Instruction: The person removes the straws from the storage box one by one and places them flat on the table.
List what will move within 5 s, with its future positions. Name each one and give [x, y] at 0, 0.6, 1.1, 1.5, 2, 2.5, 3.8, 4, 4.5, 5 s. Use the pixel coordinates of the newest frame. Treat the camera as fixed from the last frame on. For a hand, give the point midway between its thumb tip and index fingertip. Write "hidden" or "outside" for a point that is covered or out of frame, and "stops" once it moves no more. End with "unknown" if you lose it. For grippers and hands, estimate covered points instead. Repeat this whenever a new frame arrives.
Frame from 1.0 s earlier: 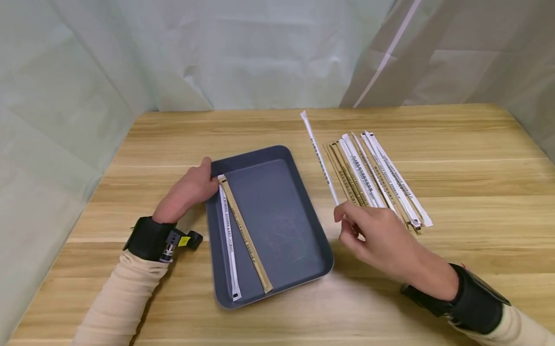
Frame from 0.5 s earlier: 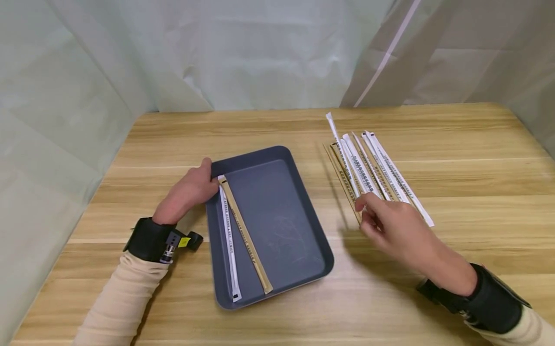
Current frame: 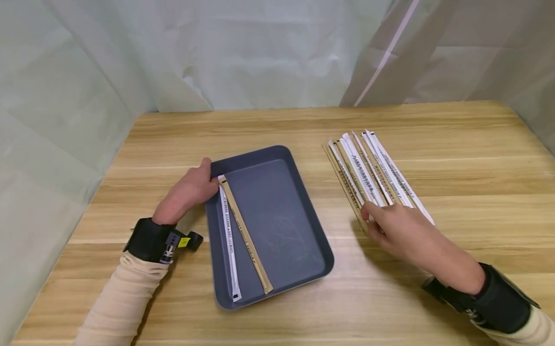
brown paper-wrapped straw: [245, 235] [245, 235] [245, 235] [244, 236] [253, 231] [265, 223] [305, 199] [310, 191] [325, 180] [355, 178]
right hand: [359, 222] [315, 237] [264, 272] [245, 285] [260, 280] [261, 280] [309, 237] [324, 226] [350, 218] [363, 213]

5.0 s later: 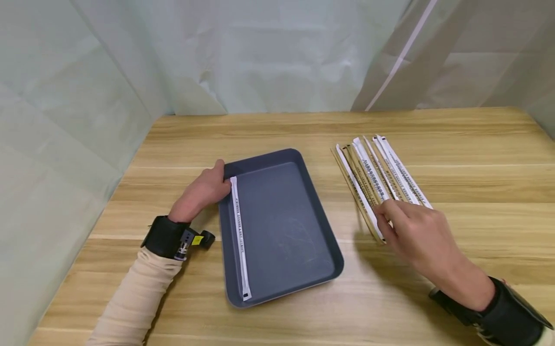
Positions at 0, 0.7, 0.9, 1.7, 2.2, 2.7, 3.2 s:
white paper-wrapped straw: [239, 237] [239, 237] [239, 237] [239, 237] [238, 237] [256, 230] [273, 220]
right hand: [372, 216] [379, 221] [383, 225] [324, 249] [242, 282] [256, 268] [281, 257]

